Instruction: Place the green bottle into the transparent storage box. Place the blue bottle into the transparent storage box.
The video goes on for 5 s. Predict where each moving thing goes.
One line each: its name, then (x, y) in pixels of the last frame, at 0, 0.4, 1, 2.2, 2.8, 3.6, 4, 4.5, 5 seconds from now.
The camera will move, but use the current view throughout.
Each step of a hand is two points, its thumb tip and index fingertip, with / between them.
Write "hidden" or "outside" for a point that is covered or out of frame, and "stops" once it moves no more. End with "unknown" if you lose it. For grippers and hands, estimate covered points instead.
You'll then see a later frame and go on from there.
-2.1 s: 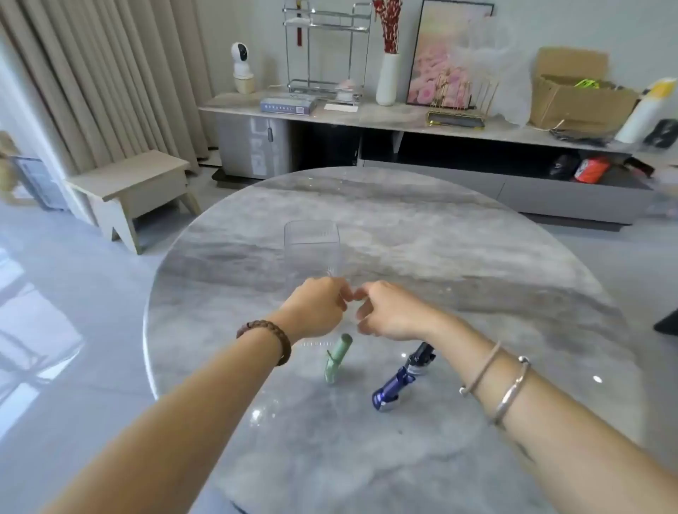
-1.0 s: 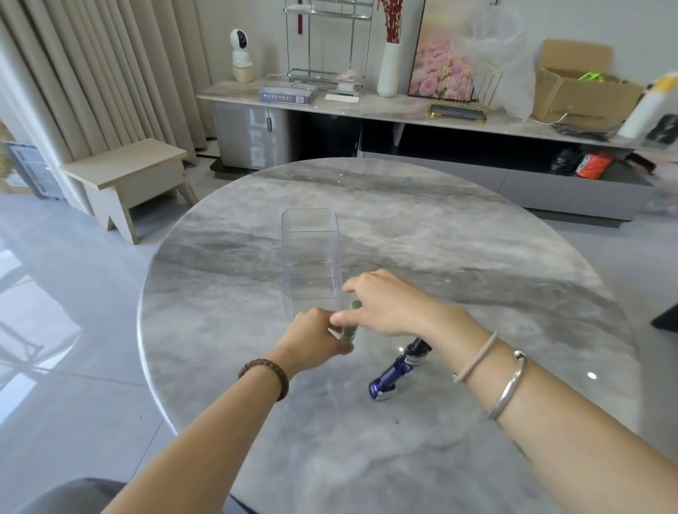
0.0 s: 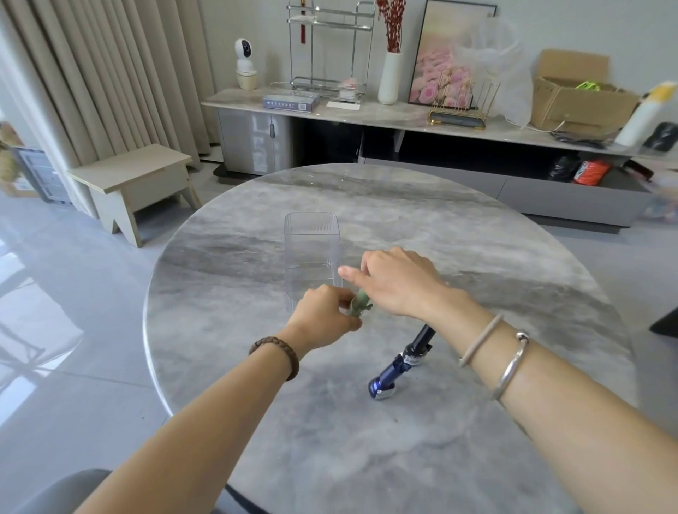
green nail polish bottle: (359, 303) (357, 291) (348, 271) (306, 278) (296, 284) (300, 289) stops
blue nail polish bottle: (388, 378) (388, 378) (388, 378) (388, 378) (388, 378) (384, 380) (387, 361) (379, 332) (375, 325)
left hand: (359, 318)/(361, 304) (359, 311)/(359, 303) (362, 283)/(355, 276) (277, 281)/(296, 262) (269, 273)/(289, 258) (370, 387)/(386, 363) (389, 384)/(387, 361) (379, 355)/(387, 340) (371, 346)/(384, 340)
right hand: (339, 266)/(360, 278) (345, 282)/(349, 279) (346, 241)/(364, 264) (300, 269)/(301, 259) (296, 282)/(303, 263) (389, 372)/(397, 367) (398, 351)/(382, 358) (389, 321)/(377, 326) (384, 315)/(365, 317)

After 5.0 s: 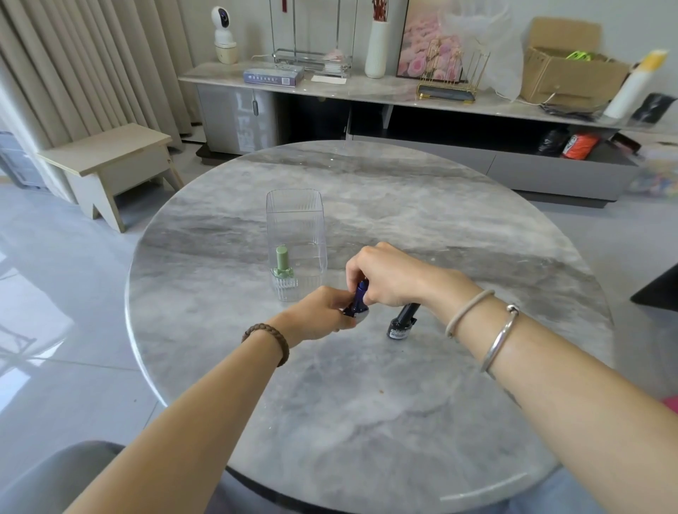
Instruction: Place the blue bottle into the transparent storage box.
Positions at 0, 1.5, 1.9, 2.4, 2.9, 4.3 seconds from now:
blue nail polish bottle: (358, 300) (355, 283) (351, 275) (357, 272) (362, 271) (297, 200)
left hand: (355, 321)/(368, 315) (358, 302)/(361, 300) (355, 295)/(356, 291) (367, 298)/(372, 278) (383, 296)/(359, 280) (306, 210)/(299, 201)
right hand: (367, 289)/(348, 292) (342, 281)/(348, 277) (329, 276)/(343, 263) (344, 239)/(361, 259) (348, 228)/(373, 260) (285, 183)/(306, 205)

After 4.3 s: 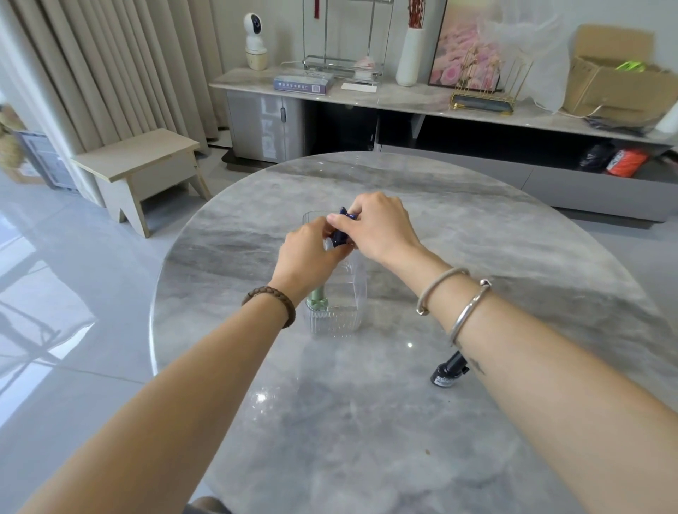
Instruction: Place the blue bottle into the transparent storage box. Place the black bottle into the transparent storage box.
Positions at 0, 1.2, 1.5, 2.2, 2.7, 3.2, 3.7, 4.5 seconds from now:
blue nail polish bottle: (340, 229) (317, 278) (324, 279) stops
black nail polish bottle: (450, 370) (450, 370) (450, 370) (459, 374) (447, 341) (429, 338) (420, 333) (425, 330)
left hand: (349, 240)/(340, 228) (300, 242)/(316, 233) (302, 239)/(319, 232) (437, 373)/(436, 342) (443, 356)/(433, 349) (424, 348)/(421, 336) (416, 347)/(413, 336) (420, 349)/(419, 337)
right hand: (328, 210)/(349, 233) (330, 262)/(316, 267) (336, 254)/(317, 256) (440, 364)/(456, 356) (452, 332)/(429, 332) (401, 313)/(442, 327) (404, 308)/(418, 313) (407, 307)/(449, 328)

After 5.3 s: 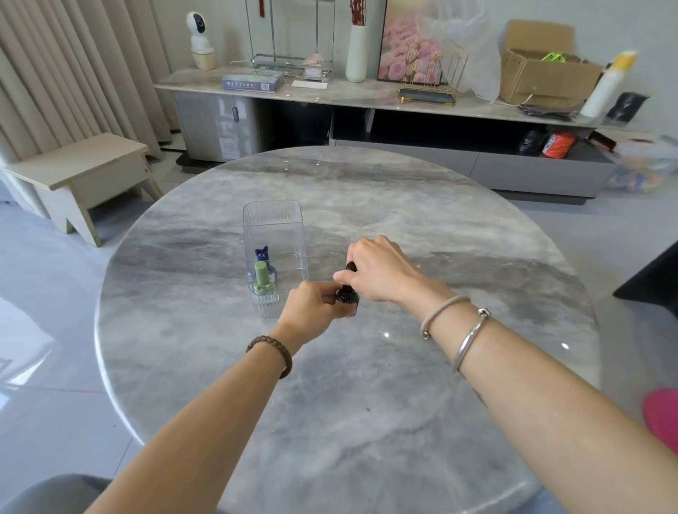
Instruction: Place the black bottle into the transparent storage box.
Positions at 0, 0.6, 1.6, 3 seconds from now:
black nail polish bottle: (347, 288) (338, 278) (292, 275) (300, 278)
left hand: (352, 306)/(355, 296) (344, 296)/(346, 287) (252, 282)/(254, 255) (267, 283)/(265, 251)
right hand: (333, 269)/(353, 269) (317, 258)/(337, 267) (301, 270)/(295, 281) (303, 261)/(308, 251)

